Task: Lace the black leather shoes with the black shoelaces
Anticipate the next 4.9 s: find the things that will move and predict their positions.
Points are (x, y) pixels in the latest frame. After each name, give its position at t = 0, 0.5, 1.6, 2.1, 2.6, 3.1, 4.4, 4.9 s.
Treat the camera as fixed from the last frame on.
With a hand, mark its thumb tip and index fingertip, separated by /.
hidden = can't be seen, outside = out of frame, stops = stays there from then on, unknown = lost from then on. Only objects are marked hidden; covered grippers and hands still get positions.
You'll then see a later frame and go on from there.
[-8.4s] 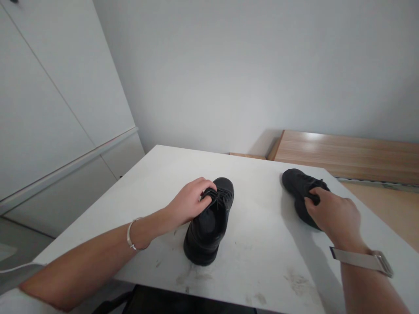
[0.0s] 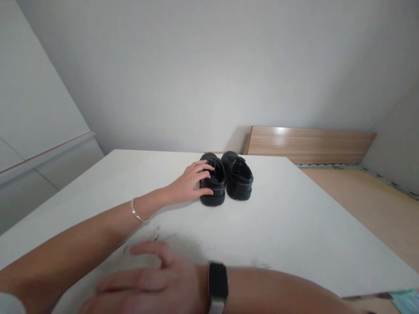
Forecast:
black leather shoe: (213, 180) (173, 243) (167, 248) (164, 243) (156, 230) stops
black shoelace: (215, 162) (179, 211) (173, 216) (170, 211) (163, 199) stops
left hand: (213, 194)/(210, 185) (161, 274)/(162, 258) (159, 224)/(162, 227) (163, 216)/(163, 210) (153, 203)/(153, 206) (152, 203)/(152, 198) (144, 196)/(147, 197) (154, 198)/(155, 201)
right hand: outside (187, 214)/(181, 204) (187, 220)/(181, 211) (184, 216)/(173, 214) (177, 199)/(175, 197) (176, 199)/(173, 200) (184, 198)/(172, 198) (178, 195)/(174, 198)

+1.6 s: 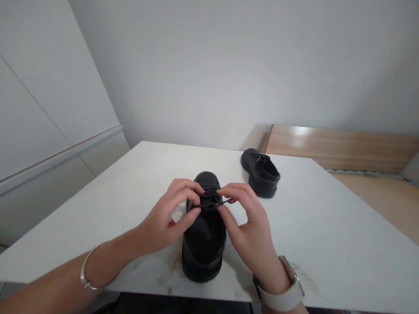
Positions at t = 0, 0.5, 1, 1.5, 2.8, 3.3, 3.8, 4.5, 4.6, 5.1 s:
black leather shoe: (204, 229) (199, 225) (192, 212) stops
black shoelace: (209, 201) (203, 197) (196, 186) (195, 186) (195, 187) (195, 186) (194, 186) (200, 178) (200, 179) (196, 189)
left hand: (196, 206)/(199, 209) (197, 200)/(196, 195) (188, 188)/(186, 191) (187, 189)/(184, 184) (181, 181)/(181, 182) (187, 184)/(186, 187) (185, 179)/(184, 178) (172, 173)/(170, 173) (174, 179)/(171, 177) (186, 180)/(184, 184)
right hand: (222, 206)/(218, 197) (215, 203)/(207, 200) (208, 187)/(205, 186) (208, 187)/(204, 188) (224, 184)/(210, 184) (207, 184)/(204, 186) (205, 181)/(207, 176) (235, 161)/(230, 157) (237, 160)/(232, 160) (212, 177)/(208, 179)

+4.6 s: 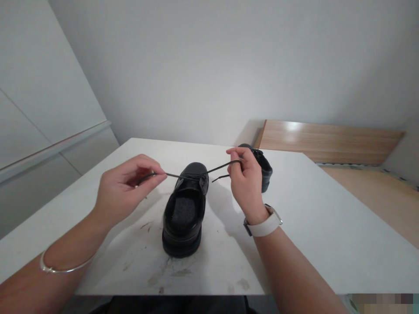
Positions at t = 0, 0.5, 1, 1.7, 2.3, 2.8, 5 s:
black shoelace: (193, 176) (189, 187) (191, 182) (195, 177) (197, 173) (166, 175) (143, 127)
left hand: (164, 177)/(162, 175) (178, 178)/(177, 182) (183, 178)/(185, 175) (179, 170)/(177, 170) (161, 156)/(155, 152) (139, 155)/(158, 171) (135, 126)/(141, 134)
right hand: (231, 156)/(226, 156) (206, 174)/(202, 176) (204, 178)/(201, 178) (226, 171)/(224, 163) (252, 151)/(254, 152) (223, 197)/(202, 188) (254, 138)/(246, 149)

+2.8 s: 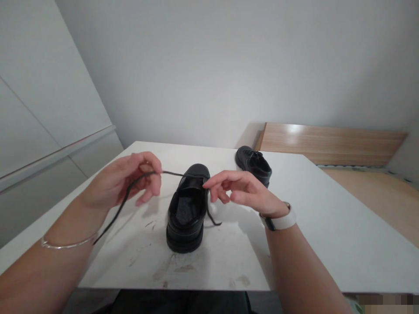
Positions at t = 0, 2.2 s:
black shoelace: (170, 174) (151, 130)
left hand: (147, 155)/(163, 171) (143, 129)/(148, 137)
right hand: (223, 193)/(203, 186) (250, 139)/(244, 150)

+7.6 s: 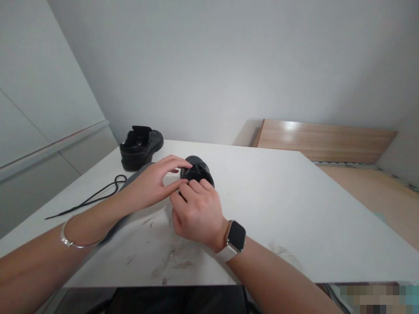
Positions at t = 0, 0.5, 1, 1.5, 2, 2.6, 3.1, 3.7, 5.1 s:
black leather shoe: (195, 177) (176, 204) (178, 205) (177, 206) (177, 204) stops
black shoelace: (198, 168) (178, 173) (184, 177) (183, 176) (183, 175) (183, 176) (185, 175) (185, 174) (180, 177)
left hand: (188, 179)/(195, 167) (173, 180)/(180, 176) (183, 184)/(185, 180) (181, 178)/(183, 180) (181, 177)/(182, 184) (181, 179)/(184, 181) (181, 180)/(185, 181) (181, 179)/(183, 179) (172, 176)/(171, 177)
right hand: (172, 204)/(174, 204) (180, 188)/(176, 177) (189, 181)/(182, 179) (176, 189)/(181, 172) (184, 185)/(180, 181) (188, 182)/(179, 184) (188, 181)/(180, 183) (202, 177)/(193, 178) (191, 177)/(190, 179)

